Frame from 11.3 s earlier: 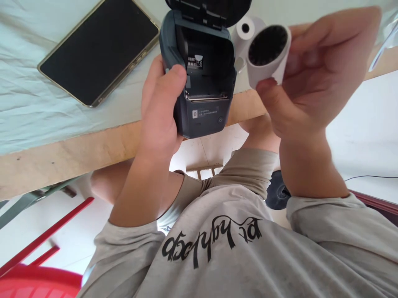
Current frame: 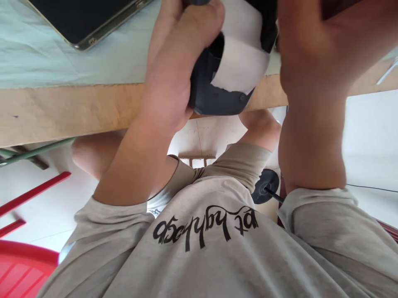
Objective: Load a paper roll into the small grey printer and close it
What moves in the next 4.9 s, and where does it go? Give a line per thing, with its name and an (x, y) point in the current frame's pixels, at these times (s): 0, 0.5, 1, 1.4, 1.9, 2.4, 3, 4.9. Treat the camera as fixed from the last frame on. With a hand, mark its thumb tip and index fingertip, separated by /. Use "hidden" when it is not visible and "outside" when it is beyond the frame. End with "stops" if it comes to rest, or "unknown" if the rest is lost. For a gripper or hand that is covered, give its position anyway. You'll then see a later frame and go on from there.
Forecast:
small grey printer: (224, 50) (226, 45) (229, 31) (232, 34) (234, 35) (233, 39) (235, 41) hidden
white paper roll with wide black core: (298, 32) (298, 32) (298, 32) (298, 32) (298, 32) (311, 60) (289, 115) (240, 49)
white paper roll with narrow core: (240, 29) (239, 39) (391, 43) (377, 16) (345, 32) stops
left hand: (209, 9)/outside (216, 21)/outside (219, 26)/outside (223, 27)/outside (226, 49)/outside (221, 40)/outside (216, 25)/outside unknown

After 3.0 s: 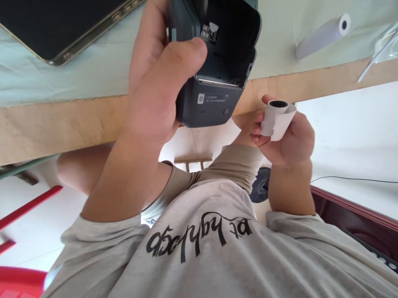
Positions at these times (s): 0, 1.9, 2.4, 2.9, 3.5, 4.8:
small grey printer: (215, 54) hidden hidden (222, 41) (215, 42) (226, 52)
white paper roll with wide black core: (277, 119) (222, 59) hidden hidden hidden (227, 53)
right hand: (291, 105)/(264, 100) (226, 107)/(224, 97) unknown

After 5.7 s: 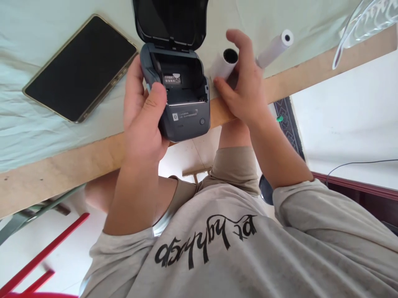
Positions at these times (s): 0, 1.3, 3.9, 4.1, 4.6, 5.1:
white paper roll with wide black core: (225, 66) (232, 72) stops
white paper roll with narrow core: (275, 49) (206, 56) hidden hidden hidden hidden
left hand: (151, 83)/(152, 50) (154, 89)/(152, 53) (149, 97)/(165, 86) (149, 94)/(161, 111) (148, 95)/(161, 82) (143, 84)/(160, 73)
right hand: (226, 86)/(230, 31) (217, 82)/(191, 13) unknown

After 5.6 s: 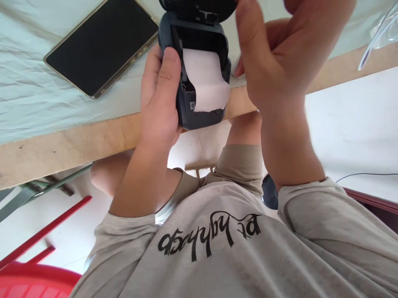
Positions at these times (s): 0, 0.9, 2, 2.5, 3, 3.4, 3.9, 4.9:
white paper roll with wide black core: (258, 55) (258, 55) (251, 56) (272, 46) (214, 32) (212, 46) (204, 58) (207, 76)
white paper roll with narrow core: (202, 66) (326, 43) (303, 32) (303, 32) (303, 32) (303, 32) (303, 32) hidden
left hand: (167, 45)/(183, 44) (160, 32)/(188, 58) (167, 42)/(190, 43) (164, 42)/(188, 47) (168, 42)/(186, 40) (171, 38)/(199, 45) (166, 38)/(199, 49) (209, 98)/(174, 19)

